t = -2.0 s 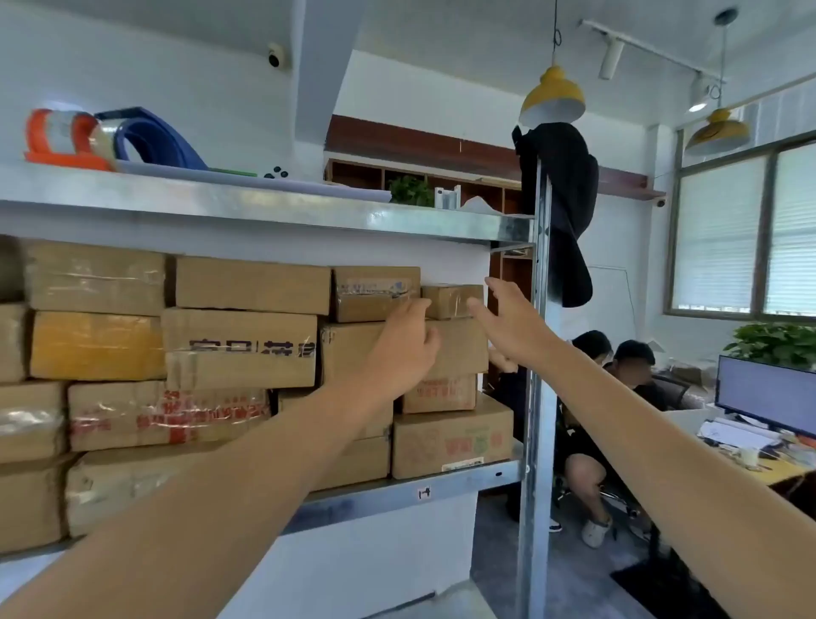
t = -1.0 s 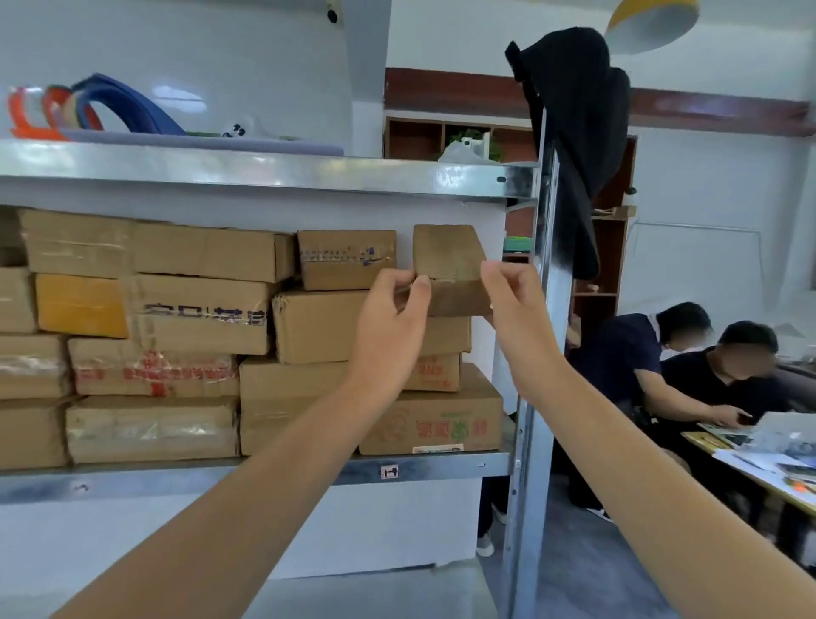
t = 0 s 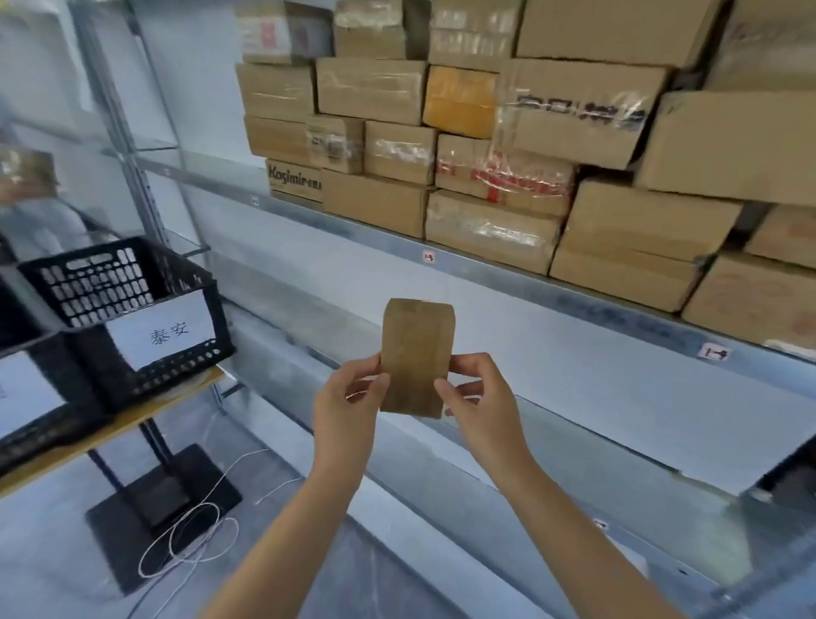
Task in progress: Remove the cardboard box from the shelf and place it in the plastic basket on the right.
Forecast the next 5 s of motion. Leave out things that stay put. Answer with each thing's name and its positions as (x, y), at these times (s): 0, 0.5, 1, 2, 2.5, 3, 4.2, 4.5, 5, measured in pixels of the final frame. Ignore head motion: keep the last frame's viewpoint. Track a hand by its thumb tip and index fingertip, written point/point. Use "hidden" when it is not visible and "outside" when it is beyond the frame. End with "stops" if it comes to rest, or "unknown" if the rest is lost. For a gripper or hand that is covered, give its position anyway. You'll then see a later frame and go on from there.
small cardboard box with green note: (416, 357) (269, 341) (152, 339) (136, 265) (114, 272) (111, 290) (87, 305) (86, 310) (83, 319)
left hand: (383, 375)/(386, 359) (211, 353)/(228, 348) (110, 339)/(114, 341) (92, 272)/(75, 268) (87, 269)/(61, 270) (90, 278)/(64, 285) (80, 279)/(62, 271) (90, 261)/(68, 250) (133, 247)/(113, 232)
right hand: (432, 377)/(445, 365) (292, 316)/(290, 336) (153, 336)/(158, 335) (140, 251)/(140, 258) (114, 254)/(116, 262) (110, 278)/(117, 284) (119, 268)/(115, 271) (116, 251)/(117, 248) (151, 239)/(150, 227)

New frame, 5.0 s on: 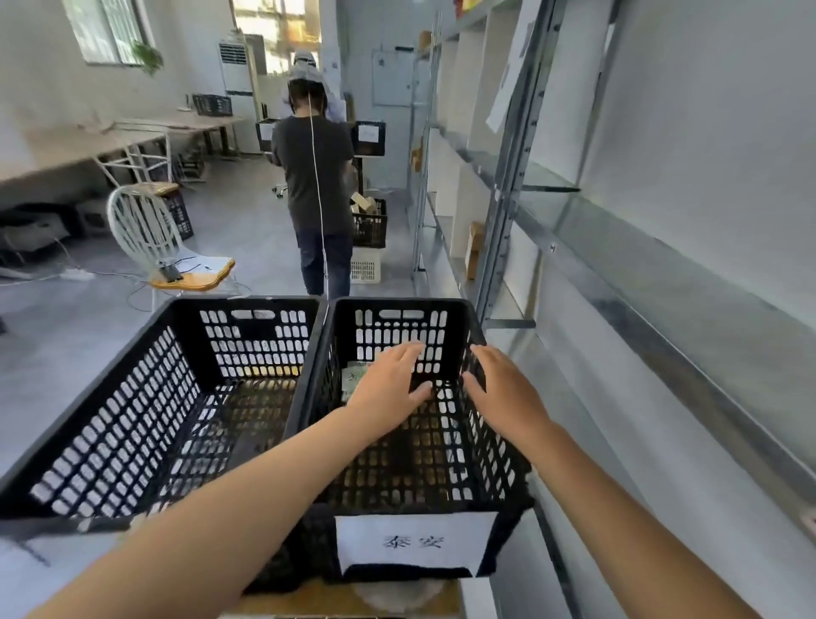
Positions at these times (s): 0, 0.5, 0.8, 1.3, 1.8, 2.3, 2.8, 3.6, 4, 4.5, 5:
left hand: (432, 379)/(422, 338) (483, 450)/(472, 386) (485, 522)/(485, 435) outside unknown
right hand: (464, 370)/(473, 341) (529, 444)/(537, 410) (530, 517)/(561, 458) outside unknown

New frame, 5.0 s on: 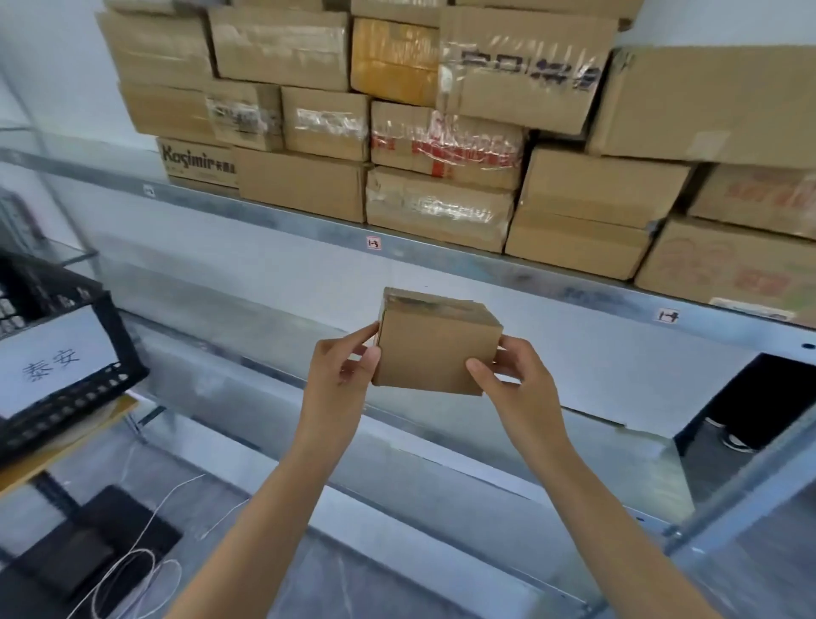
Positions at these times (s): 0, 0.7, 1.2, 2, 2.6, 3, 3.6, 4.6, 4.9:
small cardboard box with blank blue note: (436, 342) (228, 343) (71, 327) outside outside outside outside outside outside
left hand: (372, 345)/(384, 322) (146, 348)/(162, 344) outside/(2, 330) outside outside outside outside outside outside
right hand: (469, 362)/(483, 343) (268, 341)/(279, 333) (86, 326)/(120, 301) outside outside/(7, 282) outside outside outside outside

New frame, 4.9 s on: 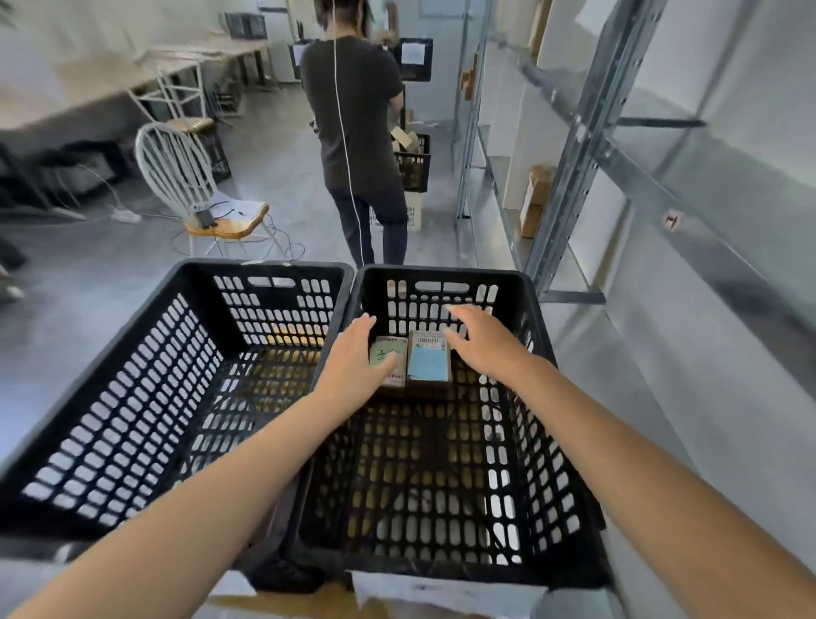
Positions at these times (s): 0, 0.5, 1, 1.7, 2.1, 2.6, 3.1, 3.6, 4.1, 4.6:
left hand: (395, 351)/(372, 313) (433, 404)/(415, 344) (449, 590)/(448, 474) unknown
right hand: (444, 328)/(449, 304) (497, 379)/(501, 339) outside/(567, 553) unknown

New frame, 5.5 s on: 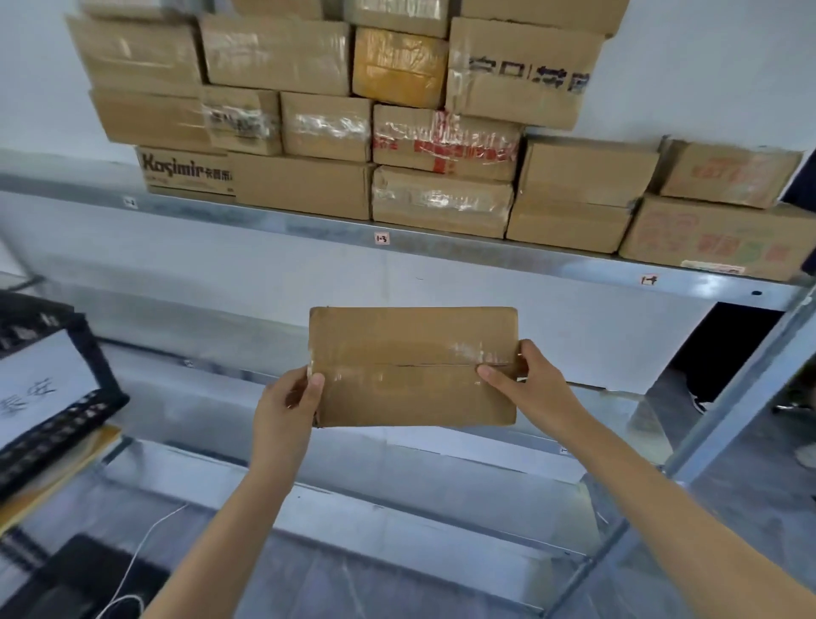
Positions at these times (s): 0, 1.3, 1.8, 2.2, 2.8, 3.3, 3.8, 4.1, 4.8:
large flat cardboard box labeled 7786: (414, 366) (430, 385) (389, 362) (284, 329) (63, 311) outside outside outside outside
left hand: (318, 373)/(329, 376) (322, 379)/(341, 389) (303, 366)/(301, 379) (202, 366)/(205, 381) outside outside outside outside outside
right hand: (479, 367)/(499, 364) (531, 375)/(528, 378) (480, 341)/(467, 353) (322, 323)/(316, 340) (72, 309)/(81, 315) outside outside outside outside

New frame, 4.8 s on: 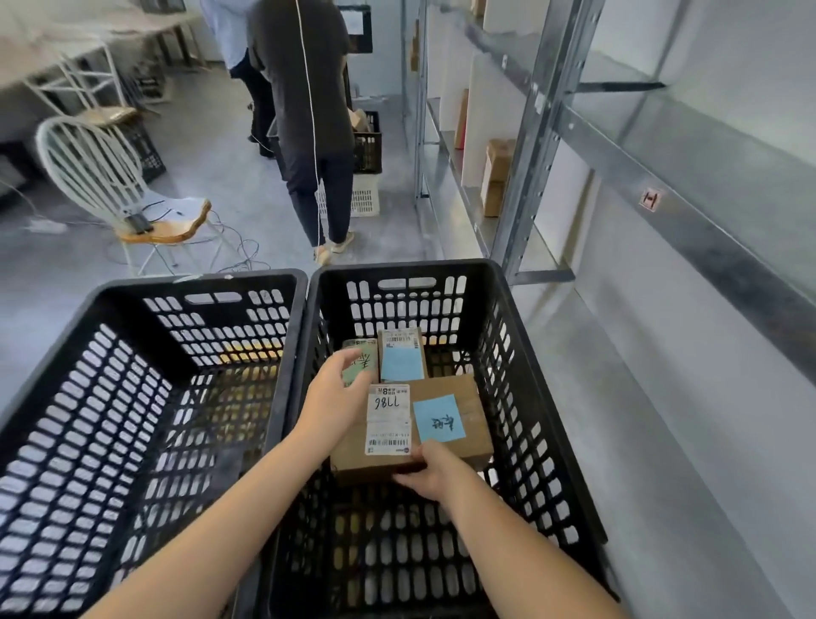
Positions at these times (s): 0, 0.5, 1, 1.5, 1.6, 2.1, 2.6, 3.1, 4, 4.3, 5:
large flat cardboard box labeled 7786: (412, 428) (400, 440) (400, 440) (400, 440) (400, 440) (400, 440) hidden hidden hidden hidden hidden
left hand: (366, 366)/(360, 346) (363, 390)/(357, 351) (332, 474)/(331, 398) outside outside unknown
right hand: (407, 459)/(393, 449) (437, 374)/(441, 397) (458, 471)/(481, 417) outside outside unknown

